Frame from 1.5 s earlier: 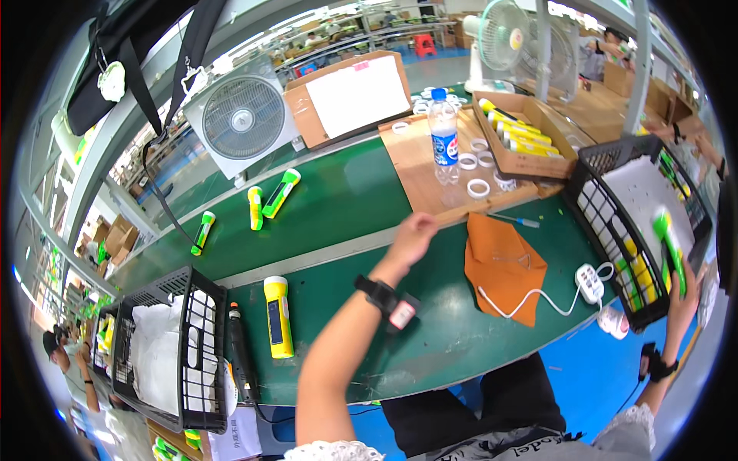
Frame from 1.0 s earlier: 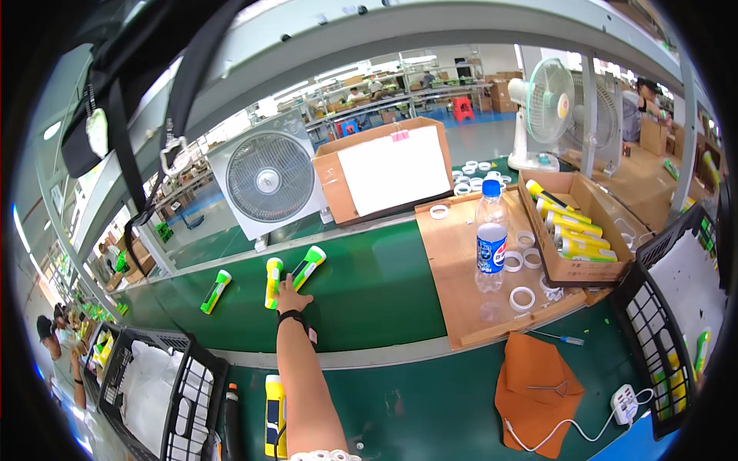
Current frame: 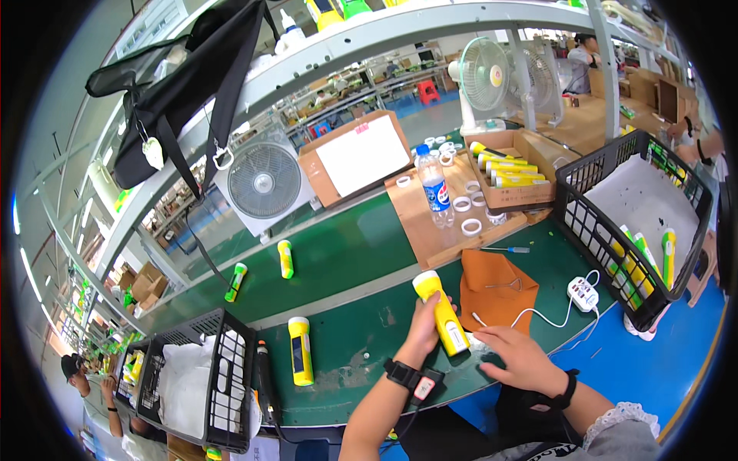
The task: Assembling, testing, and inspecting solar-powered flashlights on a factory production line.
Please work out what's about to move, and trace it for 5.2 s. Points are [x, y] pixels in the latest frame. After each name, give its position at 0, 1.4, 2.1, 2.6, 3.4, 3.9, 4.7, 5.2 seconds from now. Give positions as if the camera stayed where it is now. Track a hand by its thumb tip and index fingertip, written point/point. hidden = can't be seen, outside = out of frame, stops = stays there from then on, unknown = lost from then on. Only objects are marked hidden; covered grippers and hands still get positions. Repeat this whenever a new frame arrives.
green and yellow solar flashlight: [442, 313] [443, 311] [449, 306] [451, 310] [445, 304] [482, 326] [500, 315] [199, 446]
left hand: [439, 294]/[440, 293] [452, 295]/[446, 287] [470, 308]/[436, 273] [472, 312]/[432, 276] [458, 293]/[431, 276] [477, 319]/[478, 290] [499, 337]/[493, 294] [230, 443]/[203, 445]
right hand: [487, 364]/[484, 333] [464, 327]/[475, 320] [467, 297]/[463, 290] [477, 306]/[472, 297] [481, 282]/[479, 293] [516, 294]/[484, 288] [520, 292]/[490, 287] [513, 277]/[495, 275]

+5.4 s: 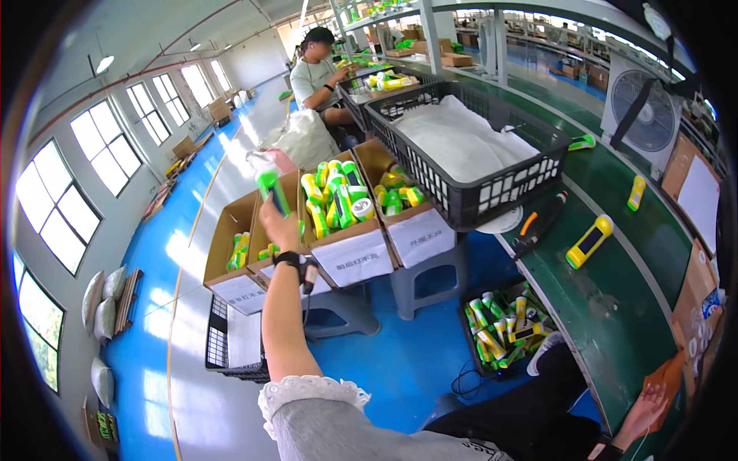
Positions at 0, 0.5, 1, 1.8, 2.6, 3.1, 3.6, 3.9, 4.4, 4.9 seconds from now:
green and yellow solar flashlight: [637, 192] [637, 192] [637, 192] [677, 263] [654, 363] [660, 355] [661, 365] [659, 366] [654, 366] [662, 368]
white charging cable: [636, 440] [636, 440] [636, 440] [636, 440] [636, 440] [636, 440] [636, 440] [638, 436] [647, 433] [653, 431]
left hand: [290, 213]/[272, 193] [267, 237]/[251, 219] [571, 292]/[584, 290] [669, 276]/[667, 274] [656, 352]/[653, 348] [664, 335]/[659, 341] [667, 359]/[669, 350] [664, 358]/[662, 359] [662, 354]/[656, 362] [653, 383]/[668, 343]
right hand: [665, 398]/[664, 383] [659, 411]/[663, 395] [645, 392]/[641, 387] [630, 391]/[643, 380] [627, 382]/[643, 373] [614, 411]/[618, 402] [627, 394]/[644, 390] [641, 401]/[653, 393] [651, 402]/[660, 391] [670, 377]/[669, 378]

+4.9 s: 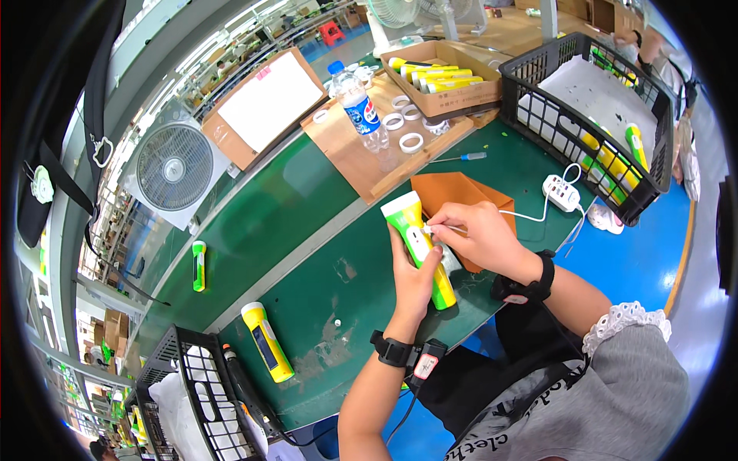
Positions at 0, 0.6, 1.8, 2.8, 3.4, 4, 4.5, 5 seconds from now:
green and yellow solar flashlight: [421, 250] [421, 256] [479, 237] [439, 244] [417, 250] [464, 225] [641, 146] hidden
yellow and green solar flashlight: [266, 342] [266, 342] [266, 342] [266, 342] [266, 342] [266, 342] [266, 342] [291, 323]
left hand: [440, 249]/[391, 220] [445, 256]/[386, 217] [360, 240]/[363, 222] [408, 242]/[414, 228] [367, 236]/[388, 228] [372, 237]/[395, 220] [405, 252]/[403, 245] [301, 305]/[297, 304]
right hand: [437, 230]/[437, 226] [435, 233]/[440, 231] [478, 222]/[445, 232] [439, 275]/[429, 235] [441, 272]/[436, 259] [475, 271]/[482, 232] [634, 160]/[632, 150] [594, 206]/[587, 187]

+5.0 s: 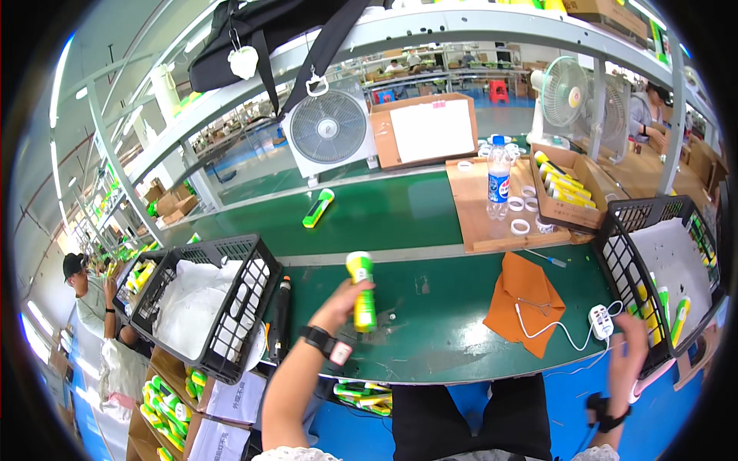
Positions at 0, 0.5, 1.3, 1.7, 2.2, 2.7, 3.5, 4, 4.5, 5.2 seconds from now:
yellow and green solar flashlight: [362, 292] [476, 289] [477, 280] [475, 288] [483, 289] [483, 291] [479, 289] [485, 293] [489, 295] [492, 299]
screwdriver with clear blue handle: [549, 258] [549, 258] [550, 255] [553, 256] [514, 339] [508, 357] [495, 370] [508, 360] stops
left hand: [375, 286]/[370, 285] [464, 271]/[483, 277] [482, 278]/[473, 264] [477, 280]/[478, 278] [487, 281]/[487, 284] [486, 283]/[483, 281] [480, 281]/[479, 282] [481, 283]/[490, 290] [491, 287]/[494, 291] [497, 292]/[501, 292]
right hand: [620, 340]/[623, 322] [480, 342]/[486, 311] [557, 259]/[558, 255] [556, 257]/[545, 249] [520, 333]/[502, 333] [487, 348]/[492, 343] [479, 353]/[486, 345] [489, 349]/[495, 344] stops

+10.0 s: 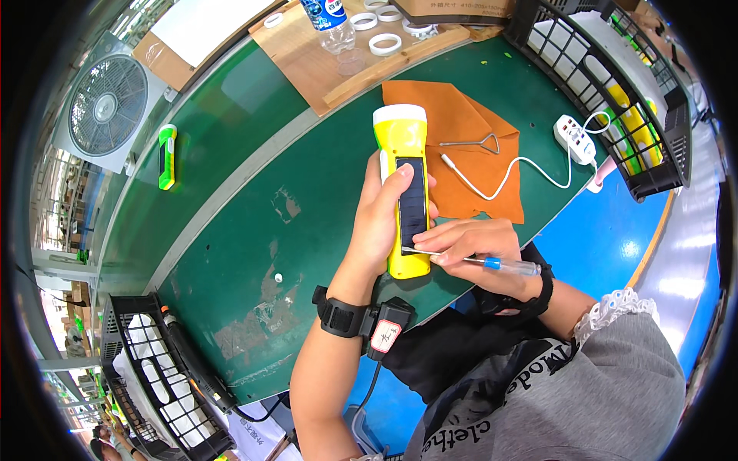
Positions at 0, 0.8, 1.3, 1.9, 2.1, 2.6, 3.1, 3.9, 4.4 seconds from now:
yellow and green solar flashlight: [406, 191] [393, 187] [386, 185] [383, 174] [381, 193] [390, 203] [396, 212] [380, 224] [384, 225]
screwdriver with clear blue handle: [477, 260] [475, 261] [512, 117] [481, 113] stops
orange cloth: [457, 150] [457, 150] [457, 150] [457, 150] [457, 150] [457, 150] [457, 150] [430, 191] [442, 194]
right hand: [439, 270]/[443, 264] [437, 270]/[441, 264] [510, 95]/[509, 96] [420, 256]/[420, 163] [419, 256]/[416, 182] [428, 263]/[432, 220] [435, 254]/[426, 222] [363, 144]/[356, 138] [379, 148]/[367, 151]

